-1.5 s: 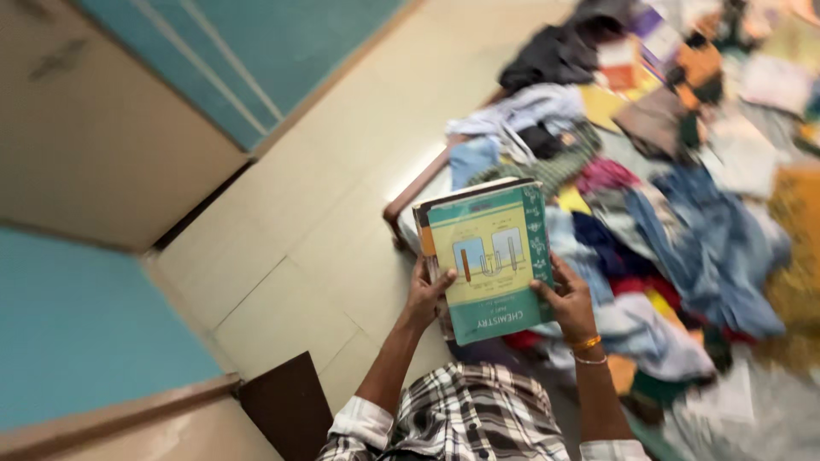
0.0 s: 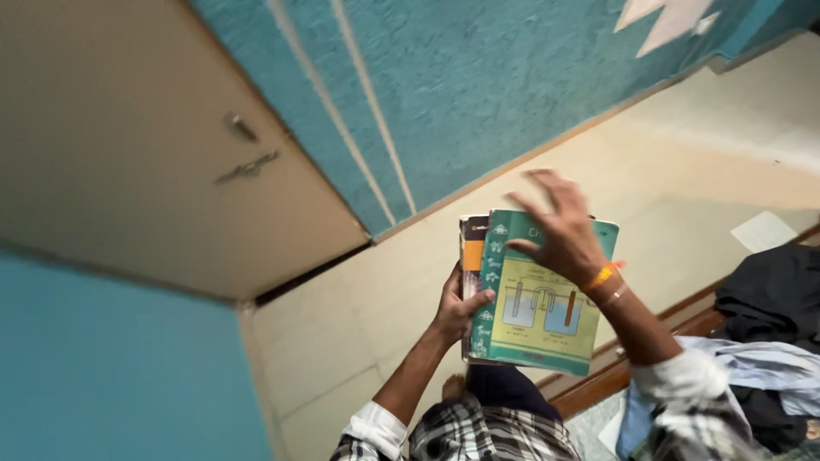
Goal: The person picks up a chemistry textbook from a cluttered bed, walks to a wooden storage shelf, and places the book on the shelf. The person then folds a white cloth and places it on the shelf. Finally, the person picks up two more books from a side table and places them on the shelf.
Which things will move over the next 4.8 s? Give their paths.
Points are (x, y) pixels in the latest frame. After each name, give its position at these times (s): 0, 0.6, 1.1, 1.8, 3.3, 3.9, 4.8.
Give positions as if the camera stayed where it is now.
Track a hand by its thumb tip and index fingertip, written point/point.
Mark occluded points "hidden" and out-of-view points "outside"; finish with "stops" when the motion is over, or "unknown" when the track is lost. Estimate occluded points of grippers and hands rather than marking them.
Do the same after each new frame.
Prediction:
stack of books with green chemistry textbook: (536, 292) (616, 246) (743, 175) outside outside outside outside
left hand: (491, 292)/(483, 254) (586, 215)/(588, 187) (711, 160)/(709, 122) outside outside outside outside
right hand: (509, 247)/(511, 193) (645, 270)/(633, 258) (779, 181)/(777, 173) outside outside outside outside

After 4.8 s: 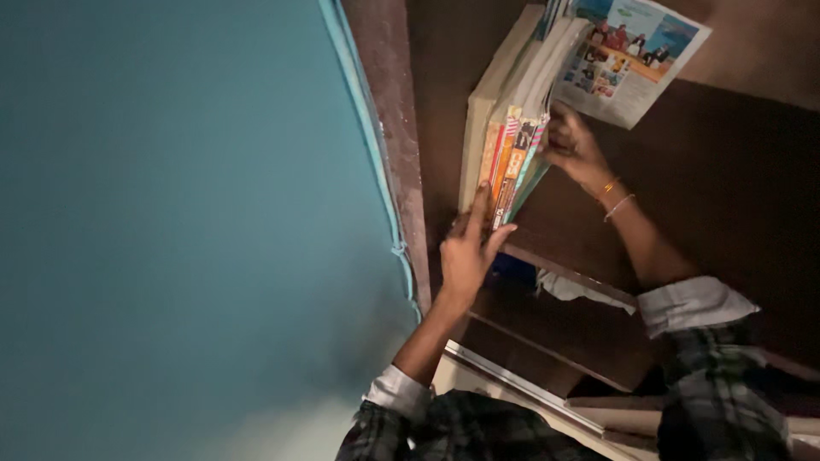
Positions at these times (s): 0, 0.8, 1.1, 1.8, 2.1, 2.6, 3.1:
stack of books with green chemistry textbook: (533, 133) (524, 138) (559, 129) (565, 134) (559, 135) (545, 142) (481, 143)
left hand: (516, 226)/(481, 180) (507, 237)/(467, 198) (532, 234)/(494, 191) (535, 240)/(499, 194) (527, 238)/(492, 195) (516, 247)/(481, 204) (446, 241)/(426, 213)
right hand: (538, 152)/(549, 99) (528, 158)/(555, 98) (567, 149)/(600, 86) (566, 146)/(601, 88) (564, 151)/(590, 92) (546, 162)/(576, 105) (509, 166)/(525, 131)

